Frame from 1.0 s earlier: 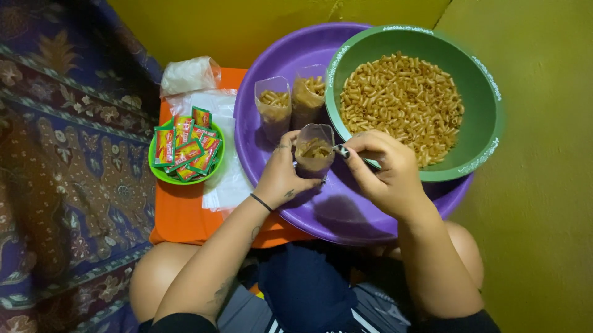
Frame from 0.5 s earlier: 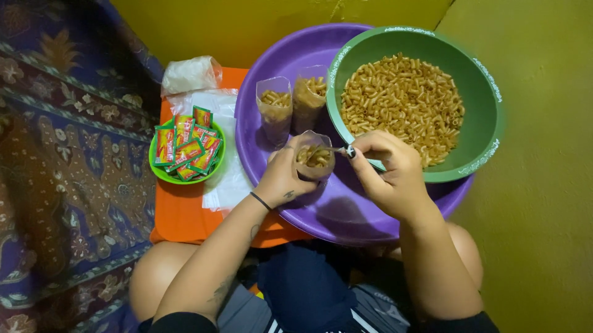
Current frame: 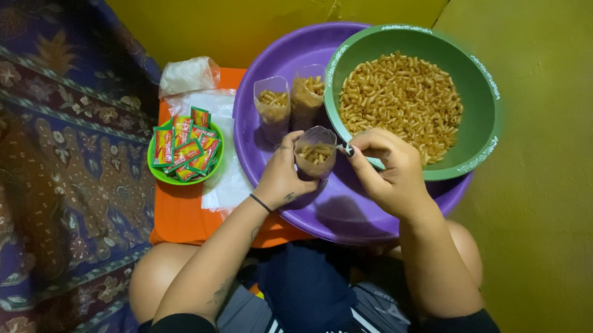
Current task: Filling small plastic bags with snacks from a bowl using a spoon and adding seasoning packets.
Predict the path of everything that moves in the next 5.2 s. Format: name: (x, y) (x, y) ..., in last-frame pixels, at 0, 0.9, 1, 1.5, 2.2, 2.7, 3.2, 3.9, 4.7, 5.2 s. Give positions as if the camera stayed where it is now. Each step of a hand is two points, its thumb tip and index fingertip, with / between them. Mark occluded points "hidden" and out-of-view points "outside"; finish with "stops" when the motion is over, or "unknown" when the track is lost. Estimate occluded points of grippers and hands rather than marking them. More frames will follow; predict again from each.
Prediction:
left hand: (319, 184)/(302, 133) (324, 188)/(303, 130) (329, 188)/(309, 127) (323, 174)/(306, 126) (327, 179)/(305, 129) (319, 179)/(303, 129) (329, 180)/(310, 134) (328, 175)/(308, 135) (321, 182)/(308, 133) (321, 183)/(308, 139)

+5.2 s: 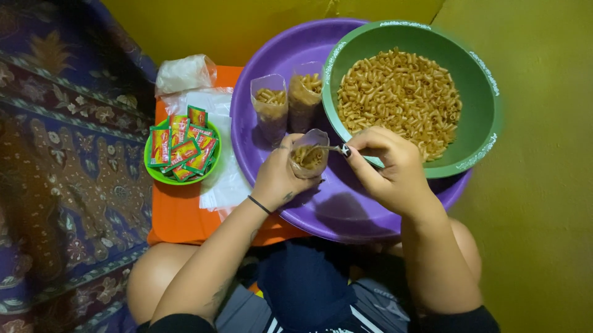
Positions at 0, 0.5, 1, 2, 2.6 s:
left hand: (318, 181)/(304, 137) (310, 190)/(310, 142) (310, 178)/(306, 146) (319, 192)/(312, 135) (321, 193)/(313, 142)
right hand: (348, 147)/(345, 155) (349, 147)/(346, 154) (353, 146)/(349, 154) (350, 146)/(347, 153) (358, 155)/(353, 150)

